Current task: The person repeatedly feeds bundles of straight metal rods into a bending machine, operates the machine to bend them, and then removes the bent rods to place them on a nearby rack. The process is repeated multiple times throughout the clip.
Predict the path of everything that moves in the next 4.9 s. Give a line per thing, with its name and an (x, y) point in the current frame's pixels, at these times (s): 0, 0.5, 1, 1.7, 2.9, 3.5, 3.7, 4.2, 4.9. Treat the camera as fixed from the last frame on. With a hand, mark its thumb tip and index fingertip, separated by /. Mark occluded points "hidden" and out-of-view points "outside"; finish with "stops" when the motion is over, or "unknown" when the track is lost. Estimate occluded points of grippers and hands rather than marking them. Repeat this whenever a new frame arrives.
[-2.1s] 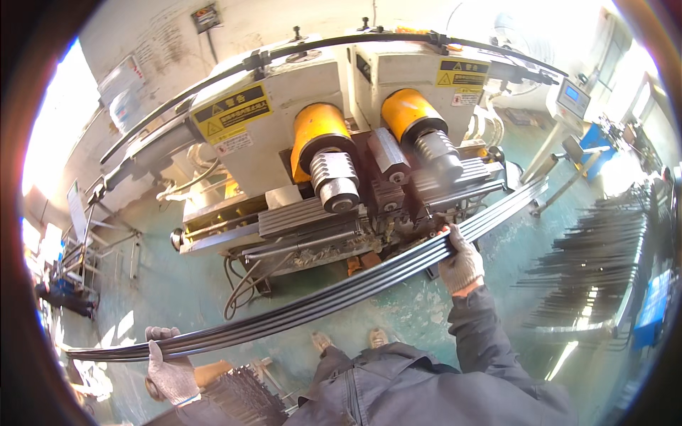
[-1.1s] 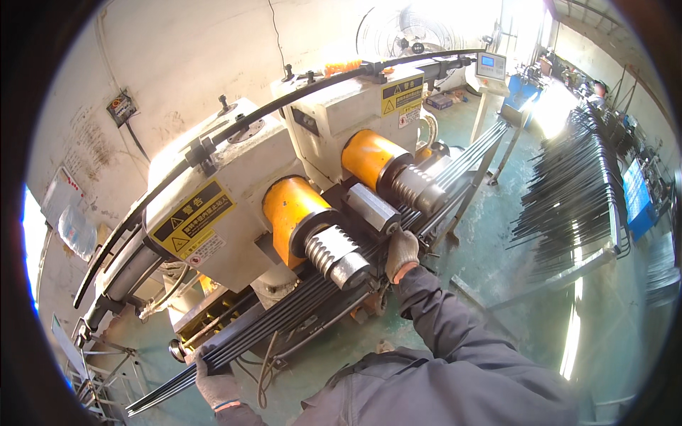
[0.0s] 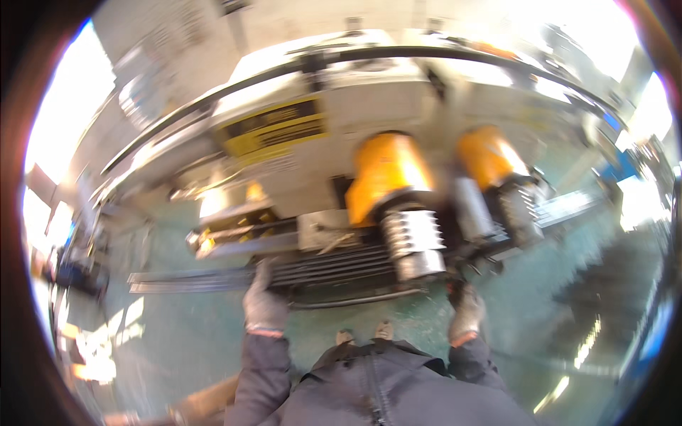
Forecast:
bundle of black metal rods: (373, 263) (358, 261) (335, 264) (421, 265) (447, 246) (445, 239) (442, 240) (457, 246) (466, 246)
left hand: (261, 264)/(276, 256) (171, 284)/(179, 274) (133, 279)/(139, 272) (143, 303)/(154, 294) (242, 280)/(258, 272) (184, 272)/(188, 261) (145, 253)/(144, 241) (191, 131)/(191, 104) (424, 58)/(408, 29)
right hand: (470, 284)/(464, 281) (451, 314)/(452, 313) (428, 354)/(430, 353) (413, 325)/(412, 331) (454, 301)/(452, 302) (489, 238)/(468, 236) (486, 232)/(467, 230) (476, 213)/(473, 206) (464, 215)/(463, 206)

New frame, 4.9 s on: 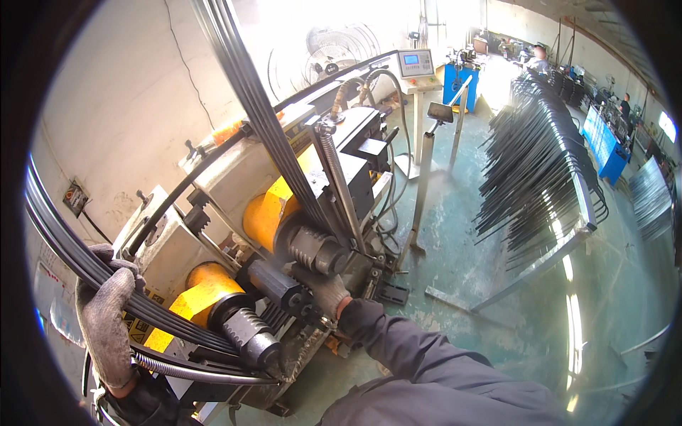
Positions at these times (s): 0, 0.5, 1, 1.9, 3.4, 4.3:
bundle of black metal rods: (282, 311) (280, 313) (279, 312) (289, 313) (461, 329) (564, 163)
left hand: (119, 273)/(113, 251) (119, 274)/(114, 251) (119, 273)/(114, 251) (113, 298)/(100, 269) outside (495, 343)/(485, 335)
right hand: (296, 276)/(292, 268) (295, 276)/(295, 269) (300, 280)/(291, 270) (302, 280)/(300, 276) (461, 299)/(459, 296) (578, 158)/(575, 153)

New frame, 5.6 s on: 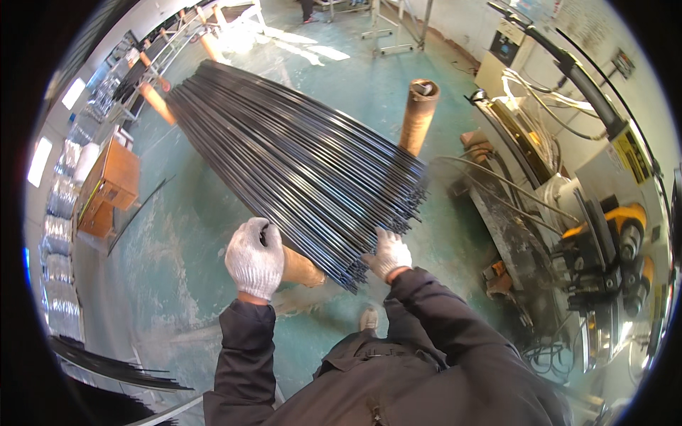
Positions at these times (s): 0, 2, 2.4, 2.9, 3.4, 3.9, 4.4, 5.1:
bundle of black metal rods: hidden (317, 176) (392, 265) (496, 285) (587, 274) (601, 255) (601, 272) (604, 277)
left hand: (271, 227)/(267, 227) (343, 245)/(344, 244) (328, 205)/(339, 209) (410, 149)/(416, 150) (571, 137)/(568, 135) (535, 96)/(535, 108) (554, 135)/(555, 143) (563, 149)/(564, 157)
right hand: (364, 257)/(381, 229) (382, 227)/(389, 236) (494, 359)/(505, 358) (544, 368)/(546, 369) (580, 343)/(580, 340) (612, 309)/(611, 305) (603, 291)/(602, 292) (608, 302)/(600, 296)

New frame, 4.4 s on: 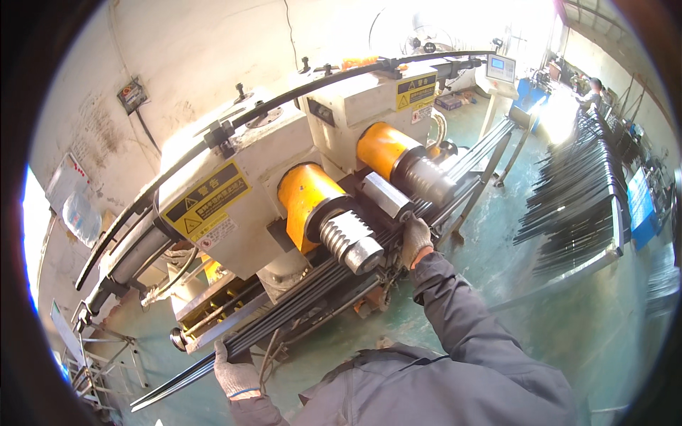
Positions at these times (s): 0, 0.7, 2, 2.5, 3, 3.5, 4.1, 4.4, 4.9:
bundle of black metal rods: (378, 247) (385, 241) (302, 300) (330, 290) (382, 290) (392, 271) (377, 241) (366, 237) (370, 237)
left hand: (212, 344)/(221, 338) (226, 332)/(234, 322) (145, 392)/(148, 384) (141, 395)/(143, 386) (174, 406)/(178, 397) (262, 360)/(261, 356) (252, 359)/(257, 346) (222, 357)/(216, 350) (147, 329)/(145, 318)
right hand: (396, 220)/(396, 217) (418, 224)/(405, 230) (425, 321)/(428, 322) (423, 338)/(424, 345) (407, 320)/(408, 314) (411, 294)/(414, 293) (430, 305)/(432, 307) (411, 254)/(408, 251) (406, 237)/(403, 236)

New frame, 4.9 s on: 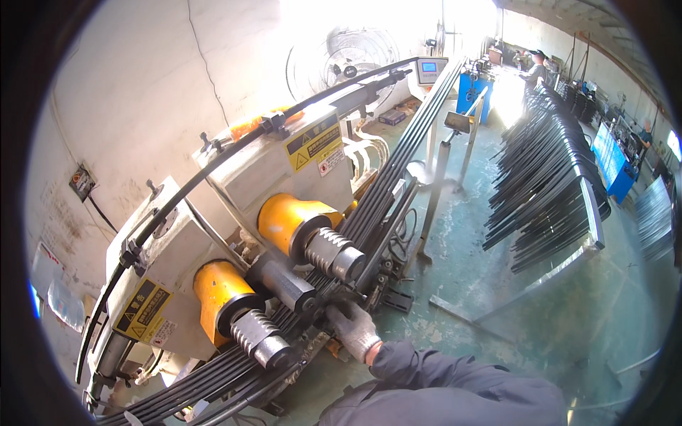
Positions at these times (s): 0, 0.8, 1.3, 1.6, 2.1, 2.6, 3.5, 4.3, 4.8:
bundle of black metal rods: (293, 317) (288, 322) (287, 324) (287, 326) (286, 324) (285, 323) (294, 316) (312, 318) (546, 315)
left hand: (134, 417)/(131, 408) (106, 275)/(96, 257) (125, 256)/(115, 235) (126, 257)/(117, 236) (124, 255)/(115, 237) (81, 222)/(85, 224) (94, 269)/(90, 256) (79, 319)/(93, 322) outside
right hand: (331, 308)/(334, 302) (310, 273)/(310, 263) (311, 275)/(310, 271) (313, 276)/(310, 274) (311, 277)/(312, 274) (313, 278)/(311, 270) (316, 289)/(311, 283) (320, 296)/(316, 286) (549, 283)/(551, 275)

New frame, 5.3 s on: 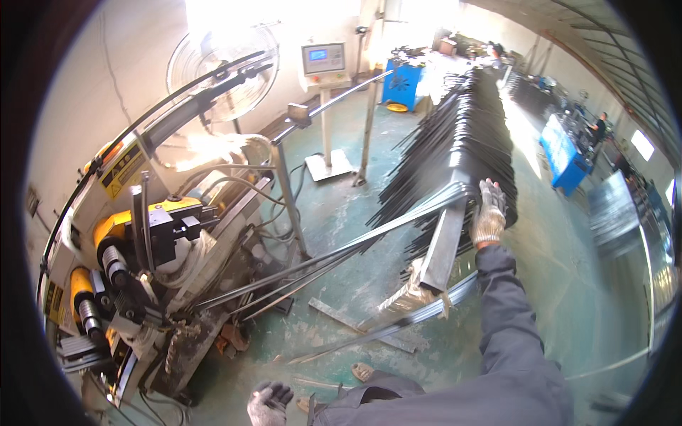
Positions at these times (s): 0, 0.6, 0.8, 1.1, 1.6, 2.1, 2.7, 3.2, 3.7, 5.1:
bundle of black metal rods: hidden hidden hidden hidden hidden hidden hidden hidden outside (116, 351)
left hand: (267, 390)/(269, 382) outside outside unknown
right hand: (480, 202)/(481, 184) (408, 250)/(406, 236) (360, 347)/(357, 337) outside/(252, 417) outside outside outside outside outside/(232, 413) (139, 292)/(146, 295)

